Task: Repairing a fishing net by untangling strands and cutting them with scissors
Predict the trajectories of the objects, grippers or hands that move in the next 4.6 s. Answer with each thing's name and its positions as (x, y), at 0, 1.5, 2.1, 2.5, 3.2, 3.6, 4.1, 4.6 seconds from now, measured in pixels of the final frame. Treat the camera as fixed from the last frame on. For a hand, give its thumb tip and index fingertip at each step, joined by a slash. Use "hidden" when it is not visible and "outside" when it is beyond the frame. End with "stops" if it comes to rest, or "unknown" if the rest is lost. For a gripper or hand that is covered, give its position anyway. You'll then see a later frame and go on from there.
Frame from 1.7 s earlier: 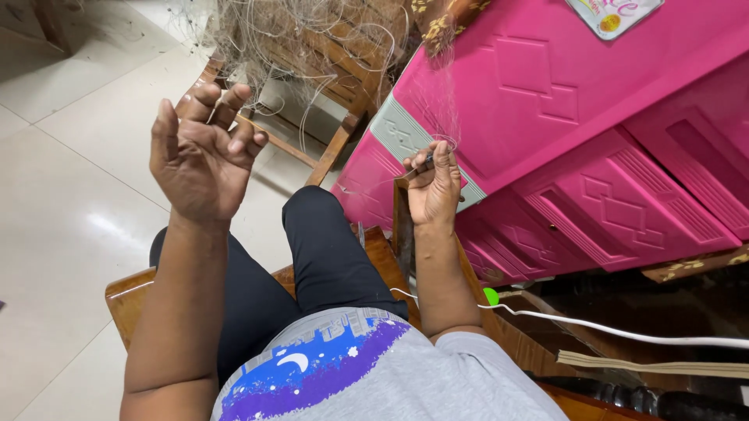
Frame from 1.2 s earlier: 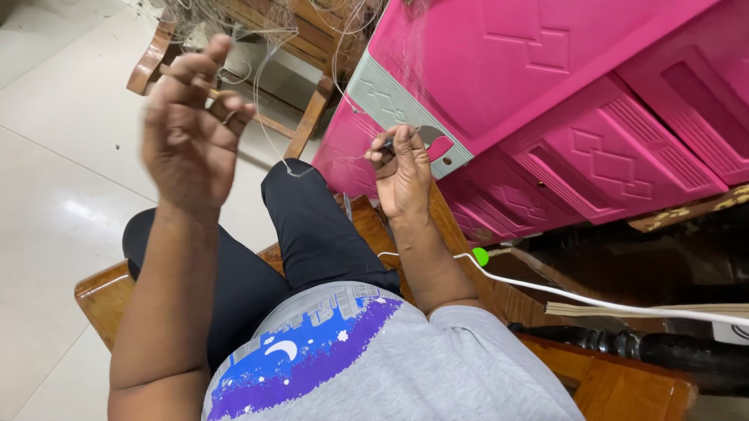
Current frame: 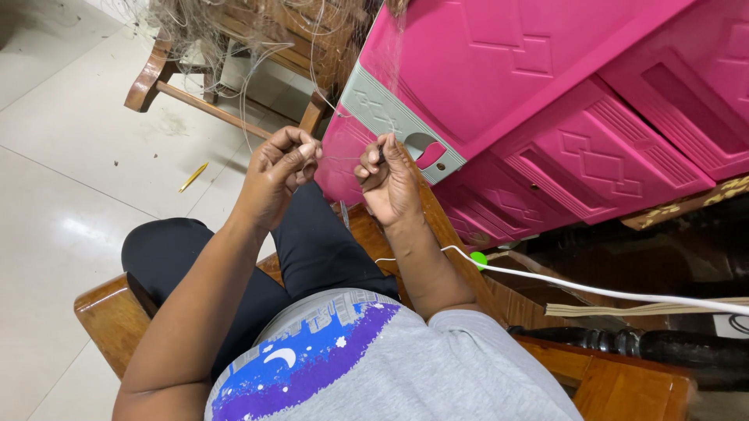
metal scissors with black handles: (344, 215) (345, 232) (348, 226) (378, 155) (369, 127) (338, 184) (330, 202) hidden
right hand: (391, 136)/(379, 138) (345, 223)/(352, 226) (345, 218)/(351, 218) (372, 149)/(381, 145) (378, 99)/(372, 100) (336, 185)/(328, 192) (318, 197)/(322, 194) (310, 215)/(309, 213)

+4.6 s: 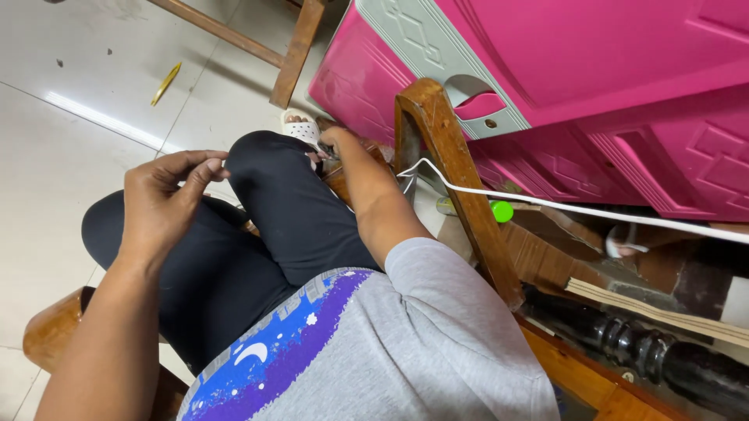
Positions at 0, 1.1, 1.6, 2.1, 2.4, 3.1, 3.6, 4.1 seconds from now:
metal scissors with black handles: hidden (371, 98) (409, 144) (463, 145) (453, 144) (400, 209) (399, 183) (390, 185)
left hand: (218, 159)/(225, 154) (354, 134)/(336, 85) (365, 102)/(382, 101) (27, 212)/(70, 175) outside/(16, 202) outside/(15, 294) outside/(14, 289) (191, 272)/(190, 273)
right hand: (316, 141)/(313, 138) (351, 95)/(334, 92) (386, 128)/(365, 100) (418, 154)/(419, 150) (413, 146)/(416, 138) (371, 218)/(361, 202) (386, 184)/(392, 179) (388, 194)/(387, 194)

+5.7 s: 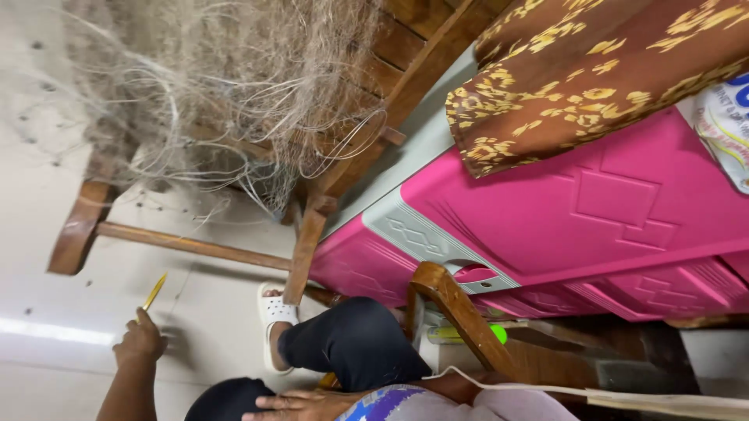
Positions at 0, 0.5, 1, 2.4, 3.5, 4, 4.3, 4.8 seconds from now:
yellow netting needle: (153, 292) (153, 292) (157, 274) (338, 270) (434, 420) outside outside (478, 406)
tangled nylon fishing net: (228, 94) (228, 94) (228, 94) (239, 66) (248, 86) (265, 116) (249, 84) (247, 102)
left hand: (161, 328)/(140, 299) (136, 274)/(124, 265) (144, 283)/(146, 288) (306, 273)/(323, 253) outside outside outside outside

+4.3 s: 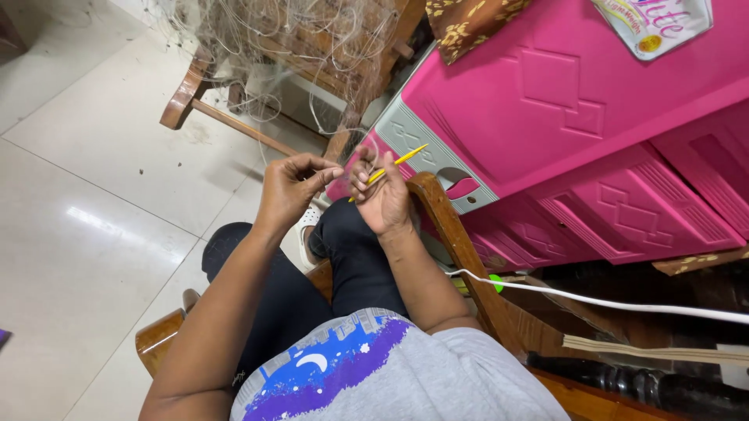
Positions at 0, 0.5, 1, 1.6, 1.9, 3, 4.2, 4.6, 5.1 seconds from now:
yellow netting needle: (387, 171) (411, 166) (370, 168) (391, 175) (397, 176) (406, 183) (480, 159) (493, 162) (520, 167)
tangled nylon fishing net: (293, 41) (292, 55) (293, 62) (308, 73) (308, 74) (280, 107) stops
left hand: (343, 171)/(338, 163) (318, 157)/(314, 151) (336, 169)/(331, 163) (335, 162)/(332, 152) (340, 167)/(336, 160) (331, 206)/(330, 202) (288, 184)/(288, 186) stops
right hand: (385, 152)/(356, 147) (390, 149)/(387, 151) (353, 167)/(332, 154) (358, 159)/(355, 159) (362, 160)/(358, 159) (400, 169)/(382, 161) (483, 160)/(489, 142) (498, 162)/(505, 144) (528, 167)/(535, 152)

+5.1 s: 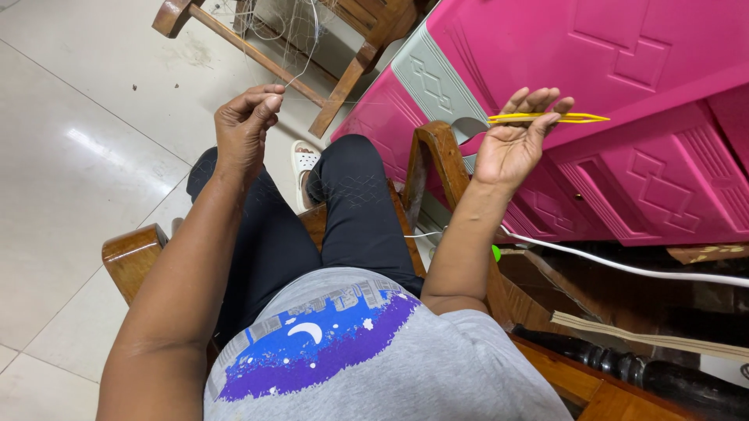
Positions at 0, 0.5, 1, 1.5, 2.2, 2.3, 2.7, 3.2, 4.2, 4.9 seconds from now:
yellow netting needle: (548, 118) (562, 127) (521, 107) (325, 120) (345, 119) (342, 120) (339, 126) (340, 135) (345, 139) (337, 137)
tangled nylon fishing net: (284, 26) (287, 28) (287, 31) (293, 35) (305, 31) (305, 31) (304, 29) (304, 26) (293, 4) (309, 25)
left hand: (279, 97)/(278, 97) (280, 98)/(279, 97) (289, 103)/(287, 102) (305, 119)/(302, 115) (308, 122)/(300, 99) (309, 123)/(302, 102) (305, 122)/(301, 103) (303, 122)/(305, 113) stops
right hand: (557, 117)/(569, 99) (571, 126)/(584, 108) (506, 107)/(506, 92) (308, 128)/(309, 115) (317, 115)/(319, 109) (312, 115)/(314, 110) (308, 119)/(312, 114) (308, 126)/(312, 119) (315, 131)/(318, 125) (308, 130)/(310, 125)

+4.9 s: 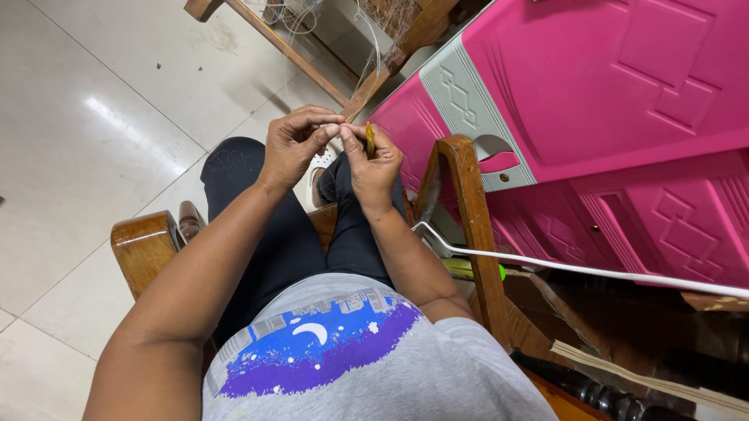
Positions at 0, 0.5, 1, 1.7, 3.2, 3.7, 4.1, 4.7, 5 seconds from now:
yellow netting needle: (370, 139) (369, 115) (332, 87) (324, 33) (331, 235) (330, 257) (339, 235) (366, 131) (369, 133)
tangled nylon fishing net: (357, 23) (354, 25) (315, 36) (305, 34) (340, 39) (344, 43) (352, 41) (354, 46) (353, 47)
left hand: (341, 125)/(340, 114) (325, 108)/(332, 109) (320, 106)/(325, 115) (326, 113)/(328, 119) (315, 103)/(321, 107) (326, 113)/(333, 114) (340, 130)/(340, 129) (328, 122)/(331, 125) (331, 124)/(333, 126)
right hand: (341, 129)/(345, 124) (361, 118)/(359, 107) (346, 68)/(351, 79) (325, 80)/(326, 87) (317, 234)/(314, 209) (309, 249)/(288, 235) (314, 224)/(289, 205) (359, 125)/(364, 128) (363, 124)/(371, 126)

